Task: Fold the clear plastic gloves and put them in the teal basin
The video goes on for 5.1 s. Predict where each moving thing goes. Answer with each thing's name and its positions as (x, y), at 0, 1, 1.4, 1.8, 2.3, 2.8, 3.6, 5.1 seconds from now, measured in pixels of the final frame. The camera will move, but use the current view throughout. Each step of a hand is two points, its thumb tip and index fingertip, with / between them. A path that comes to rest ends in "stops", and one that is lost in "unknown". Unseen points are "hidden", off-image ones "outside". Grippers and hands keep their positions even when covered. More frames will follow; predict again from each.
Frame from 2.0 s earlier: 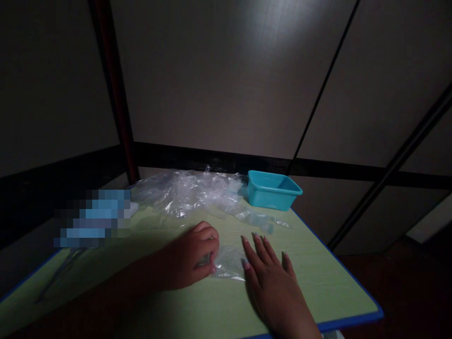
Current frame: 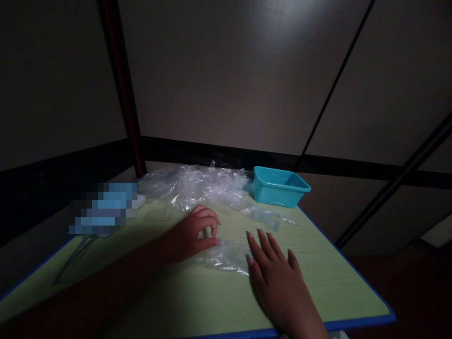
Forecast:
clear plastic glove: (227, 255) (230, 259) (224, 262) (220, 260) (217, 260) (219, 257) (218, 258) (214, 257)
left hand: (221, 240)/(215, 240) (219, 263)/(221, 242) (216, 283)/(222, 241) (218, 247)/(214, 229) (191, 274)/(199, 267) (202, 268)/(205, 265) (183, 256)/(175, 262) (195, 230)/(190, 236)
right hand: (253, 259)/(250, 234) (278, 251)/(275, 233) (232, 267)/(232, 236) unknown

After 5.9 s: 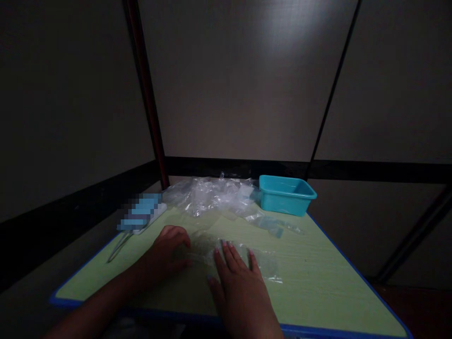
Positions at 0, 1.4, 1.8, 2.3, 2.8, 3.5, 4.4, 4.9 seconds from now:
clear plastic glove: (212, 254) (229, 252) (243, 257) (243, 260) (241, 258) (240, 257) (231, 242) (205, 239)
left hand: (193, 259)/(190, 250) (230, 267)/(237, 244) (231, 269)/(240, 248) (234, 274)/(238, 243) (235, 276)/(239, 245) (237, 276)/(238, 244) (235, 273)/(238, 238) (225, 268)/(233, 244)

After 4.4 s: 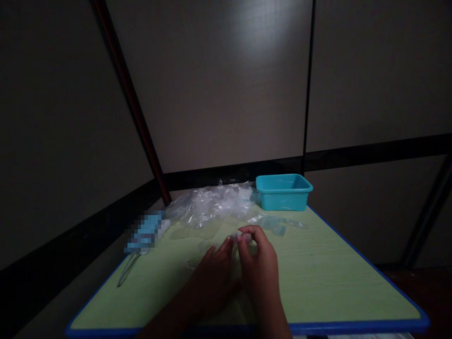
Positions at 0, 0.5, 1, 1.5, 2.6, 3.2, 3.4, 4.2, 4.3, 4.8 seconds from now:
clear plastic glove: (233, 248) (208, 249) (213, 251) (208, 252) (211, 252) (213, 252) (213, 249) (212, 252) (205, 259) (202, 259)
left hand: (242, 279)/(241, 242) (232, 275)/(237, 250) (236, 273)/(235, 241) (230, 278)/(232, 241) (219, 284)/(225, 270) (208, 234)/(209, 234) (212, 237)/(210, 232) (188, 305)/(198, 281) (191, 318)/(200, 283) (192, 313)/(199, 275)
right hand: (242, 239)/(240, 236) (212, 261)/(210, 236) (241, 262)/(237, 236) (244, 271)/(240, 244) (234, 272)/(229, 241) (235, 274)/(224, 243) (232, 273)/(222, 242) (225, 268)/(226, 239) (226, 270)/(224, 240) (227, 279)/(209, 246)

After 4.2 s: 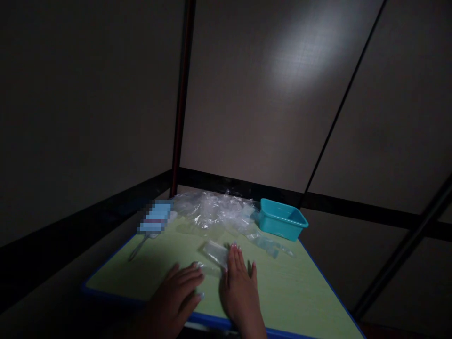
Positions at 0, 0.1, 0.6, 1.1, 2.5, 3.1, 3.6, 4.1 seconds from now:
clear plastic glove: (218, 255) (213, 259) (210, 259) (214, 261) stops
left hand: (198, 294)/(207, 276) (198, 305)/(210, 279) (197, 302)/(208, 272) (197, 292)/(207, 271) (191, 287)/(207, 271) (192, 296)/(199, 274) (191, 292)/(198, 271) (193, 292)/(198, 271)
right hand: (227, 272)/(232, 247) (228, 274)/(230, 248) (228, 281)/(218, 249) (217, 295)/(210, 267) (219, 307)/(214, 274) (204, 307)/(203, 276) (195, 305)/(199, 269) (197, 306)/(200, 269)

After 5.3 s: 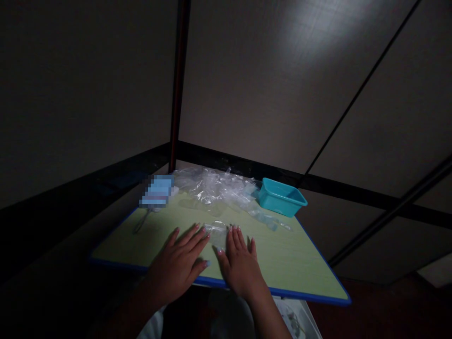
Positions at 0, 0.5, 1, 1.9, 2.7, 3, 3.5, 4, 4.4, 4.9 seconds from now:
clear plastic glove: (218, 235) (223, 233) (223, 234) (223, 232) (226, 235) stops
left hand: (205, 261)/(213, 238) (235, 254)/(234, 231) (224, 244)/(226, 223) (218, 227)/(218, 214) (220, 229)/(220, 220) (220, 230)/(219, 219) (220, 225)/(220, 222) (221, 228)/(221, 221) (222, 228)/(221, 222) (221, 229)/(225, 218)
right hand: (219, 249)/(229, 228) (222, 253)/(228, 230) (218, 252)/(230, 229) (228, 243)/(232, 224) (239, 229)/(243, 228) (237, 233)/(242, 232) (237, 233)/(243, 232) (238, 230)/(238, 223) (240, 229)/(235, 225) (236, 229)/(231, 224)

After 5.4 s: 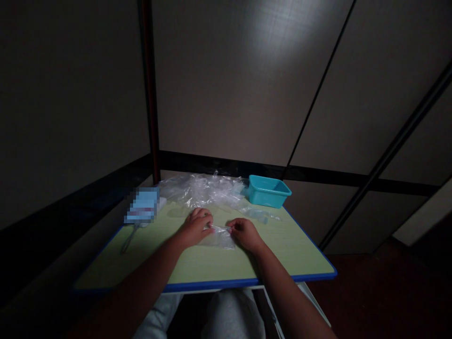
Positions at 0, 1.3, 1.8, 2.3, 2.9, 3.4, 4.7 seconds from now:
clear plastic glove: (219, 237) (223, 236) (223, 235) (223, 234) (219, 223) (228, 237) (225, 239)
left hand: (213, 230)/(211, 227) (229, 251)/(221, 227) (229, 253)/(222, 227) (222, 245)/(223, 226) (209, 220)/(211, 228) (225, 248)/(225, 228) (214, 247)/(224, 231)
right hand: (231, 230)/(228, 228) (232, 233)/(235, 236) (234, 234)/(235, 236) (238, 239)/(227, 228) (232, 215)/(236, 219) unknown

